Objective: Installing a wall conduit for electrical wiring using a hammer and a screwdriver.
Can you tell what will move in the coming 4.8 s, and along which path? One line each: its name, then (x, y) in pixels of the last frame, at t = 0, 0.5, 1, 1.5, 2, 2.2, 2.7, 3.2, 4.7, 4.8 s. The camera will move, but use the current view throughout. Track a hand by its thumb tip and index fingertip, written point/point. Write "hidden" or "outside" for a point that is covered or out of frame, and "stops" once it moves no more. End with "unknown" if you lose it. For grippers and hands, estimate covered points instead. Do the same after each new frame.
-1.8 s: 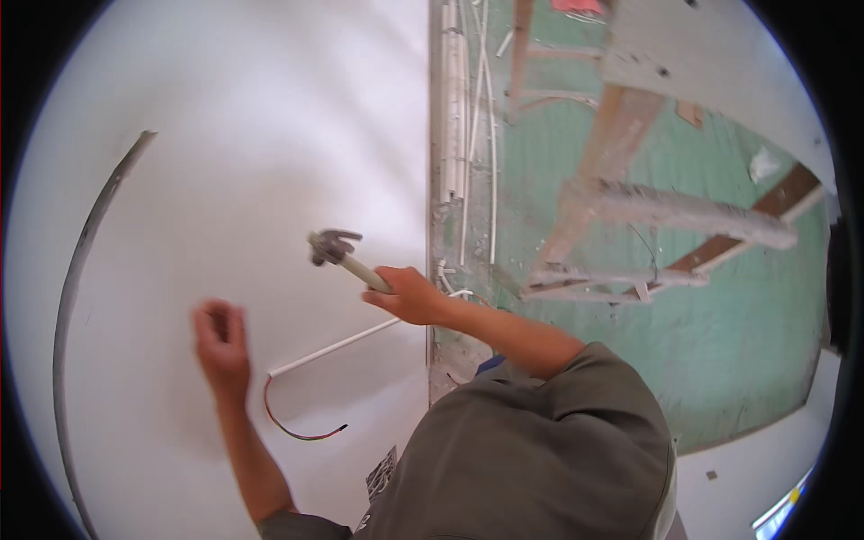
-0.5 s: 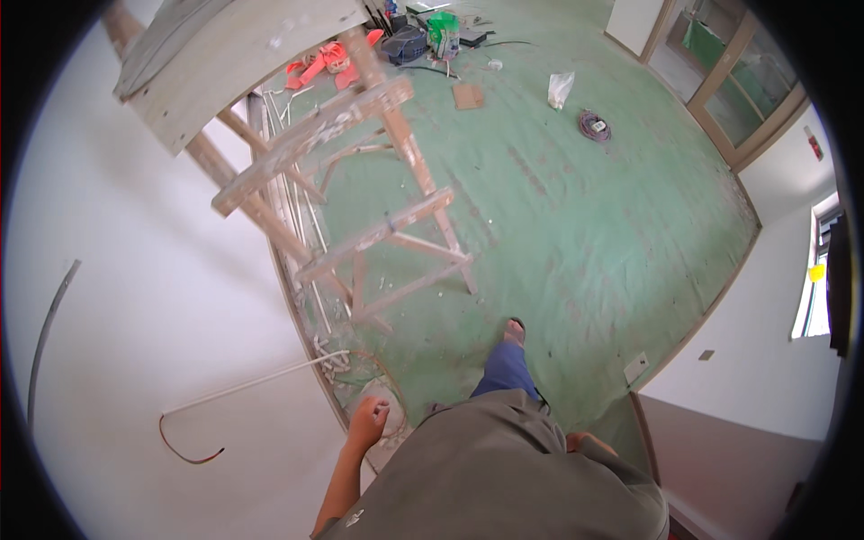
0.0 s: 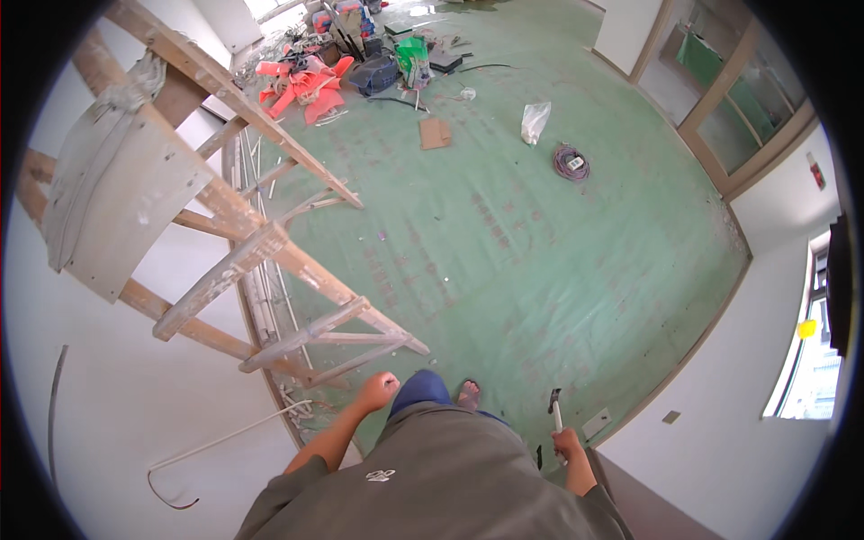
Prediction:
claw hammer with pale handle: (558, 418) (574, 322) (578, 223) (460, 52) (413, 73) (457, 69) (488, 55) (470, 43) (415, 172) (401, 207)
screwdriver with dark green and yellow handle: hidden hidden (446, 74) (446, 74) (446, 74) (446, 74) (449, 79) (456, 44) (598, 152) (604, 192)
left hand: (395, 384)/(393, 384) (427, 233)/(427, 236) (446, 118)/(448, 122) (451, 56)/(456, 59) (423, 71)/(420, 76) (465, 61)/(458, 71) (492, 43)/(495, 48) (466, 41)/(475, 43) (585, 156)/(595, 190) (584, 191)/(599, 223)
right hand: (551, 435)/(553, 439) (573, 383)/(574, 383) (569, 229)/(570, 232) (475, 58)/(474, 59) (470, 63)/(471, 65) (469, 75)/(469, 76) (460, 84)/(458, 82) (473, 51)/(472, 56) (423, 165)/(419, 165) (412, 202)/(403, 203)

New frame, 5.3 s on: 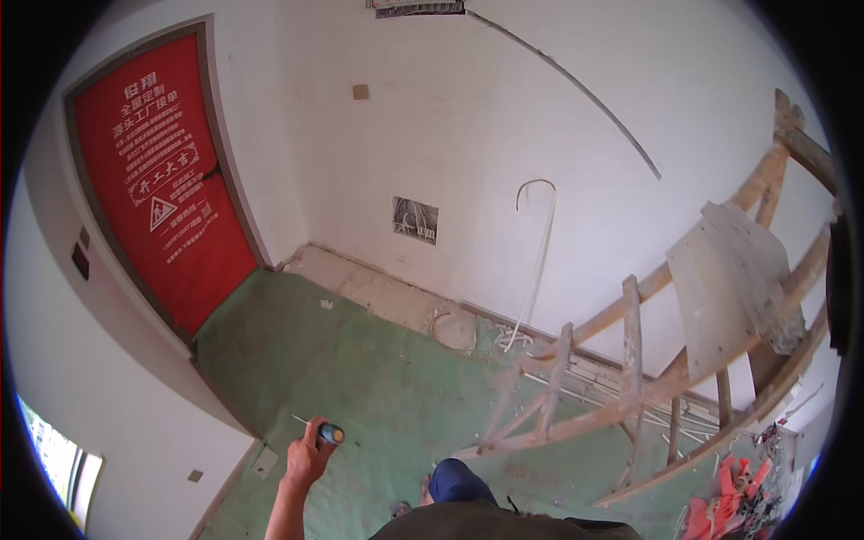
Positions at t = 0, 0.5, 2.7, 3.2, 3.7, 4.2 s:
claw hammer with pale handle: (513, 506) (486, 413) (564, 146) (554, 134) (554, 136) (549, 127)
screwdriver with dark green and yellow handle: (323, 429) (369, 151) (491, 30) (502, 14) hidden hidden
left hand: (336, 443)/(322, 421) (375, 156)/(371, 147) (494, 9)/(491, 1) stops
right hand: (517, 507)/(514, 492) (486, 411)/(488, 403) (555, 147)/(560, 155) (543, 139)/(545, 143) (544, 139)/(547, 143) (541, 129)/(545, 133)

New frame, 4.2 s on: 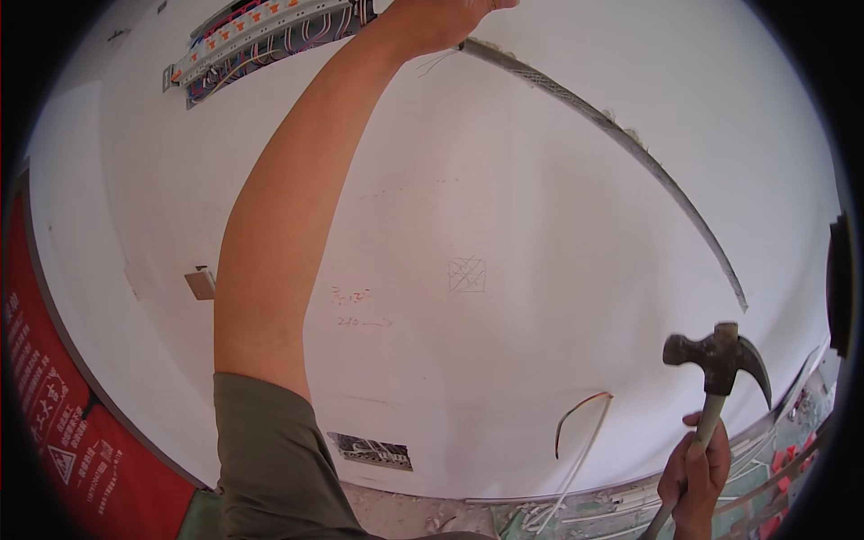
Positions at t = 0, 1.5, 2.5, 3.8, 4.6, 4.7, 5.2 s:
claw hammer with pale handle: (709, 416) (664, 10) (620, 26) (632, 41) (615, 47) (564, 39) (687, 112)
screwdriver with dark green and yellow handle: hidden outside outside (469, 10) (463, 14) (470, 18) outside
left hand: outside (480, 5)/outside (490, 16)/outside (490, 27)/(478, 7) (486, 37)/(475, 20) (489, 39)/(477, 23) outside

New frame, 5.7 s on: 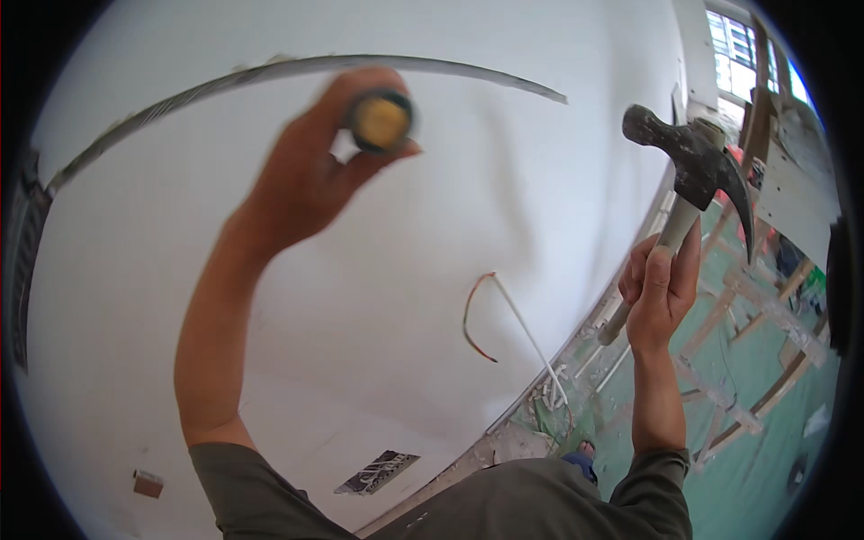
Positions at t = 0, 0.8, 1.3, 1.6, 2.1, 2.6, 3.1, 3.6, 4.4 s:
claw hammer with pale handle: (676, 227) (713, 250) (704, 246) (703, 246) (705, 217) (658, 147) (691, 161) (660, 154) (676, 177)
screwdriver with dark green and yellow handle: (379, 121) (605, 118) (602, 117) (601, 118) (604, 115) (600, 112) (600, 108) (601, 108) (597, 116)
left hand: (398, 144)/(398, 100) (616, 133)/(619, 121) (611, 128)/(612, 117) (609, 129)/(610, 118) (610, 123)/(611, 114) (609, 120)/(609, 110) (609, 117)/(610, 107) (609, 115)/(609, 107) (606, 125)/(607, 116)
right hand: (663, 246)/(683, 198) (709, 260)/(715, 241) (701, 254)/(706, 239) (700, 254)/(706, 238) (701, 223)/(705, 209) (658, 159)/(668, 147) (678, 161)/(691, 150) (659, 164)/(668, 152) (658, 177)/(667, 166)

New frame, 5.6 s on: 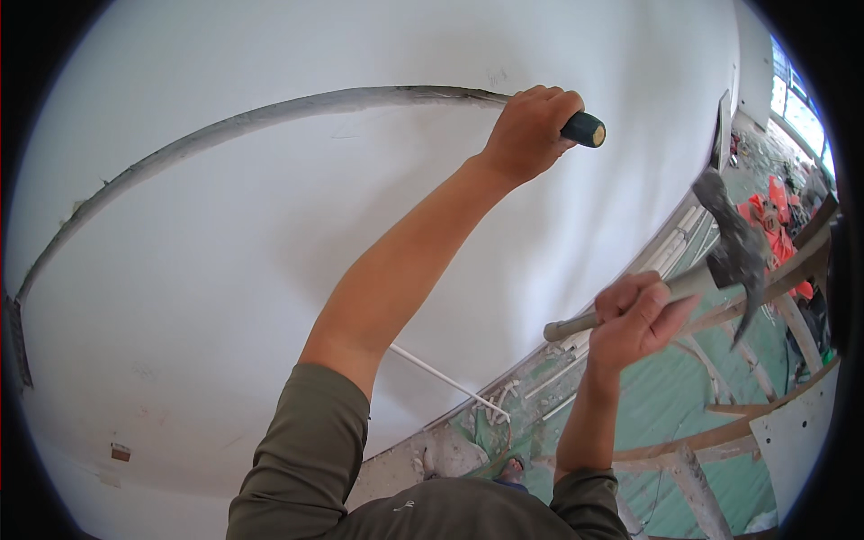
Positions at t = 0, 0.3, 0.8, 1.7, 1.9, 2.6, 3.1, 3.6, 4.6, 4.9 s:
claw hammer with pale handle: (682, 285) (692, 272) (661, 244) (397, 415) (316, 439) (263, 453) (282, 447) (285, 455) stops
screwdriver with dark green and yellow handle: (558, 119) (559, 117) (547, 120) (356, 414) (281, 449) (235, 467) (251, 464) (253, 473) stops
left hand: (571, 132)/(570, 118) (571, 131)/(570, 118) (565, 134)/(563, 121) (391, 419)/(385, 411) (308, 436)/(295, 439) (246, 454)/(236, 458) (265, 448)/(256, 453) (269, 456)/(261, 462) (260, 457)/(249, 458) (263, 457)/(252, 458)
right hand: (650, 275)/(676, 249) (645, 253)/(666, 224) (627, 253)/(657, 222) (404, 427)/(399, 386) (436, 310)/(433, 299) (470, 96)/(483, 102) (468, 101)/(482, 107) (487, 103)/(487, 102) stops

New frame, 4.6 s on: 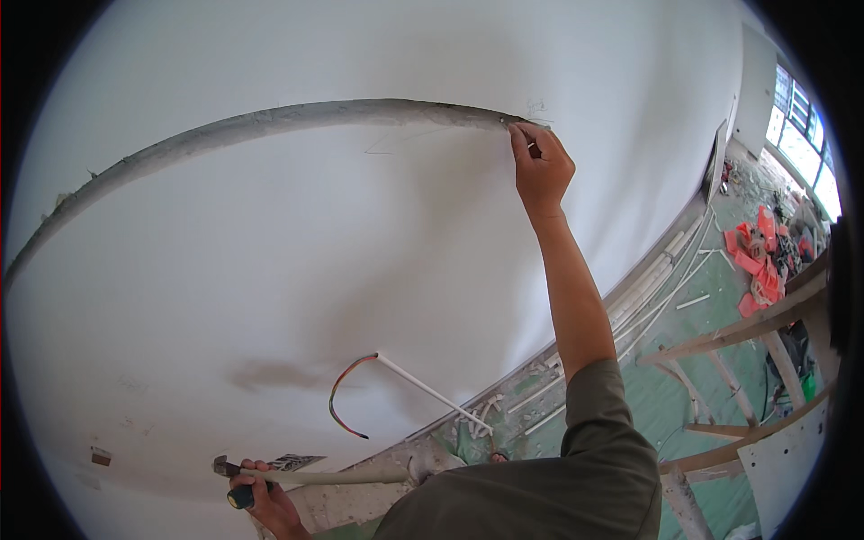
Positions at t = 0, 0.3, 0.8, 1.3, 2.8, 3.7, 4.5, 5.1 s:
claw hammer with pale handle: (290, 477) (292, 476) (294, 477) (294, 478) (292, 481) (298, 479) (295, 467) (270, 496)
screwdriver with dark green and yellow handle: (246, 494) (247, 493) (250, 494) (252, 495) (251, 499) (257, 501) (293, 478) (275, 502)
left hand: (259, 479)/(248, 480) (262, 479)/(250, 479) (264, 480)/(253, 482) (266, 480)/(254, 481) (266, 482)/(253, 484) (274, 481)/(260, 485) (296, 469)/(289, 471) (276, 494)/(271, 494)
right hand: (513, 129)/(517, 129) (513, 133)/(514, 131) (524, 124)/(530, 113) (519, 119)/(522, 108) (503, 126)/(495, 115) (498, 166)/(491, 154) (214, 244)/(204, 240) (122, 229)/(113, 221)

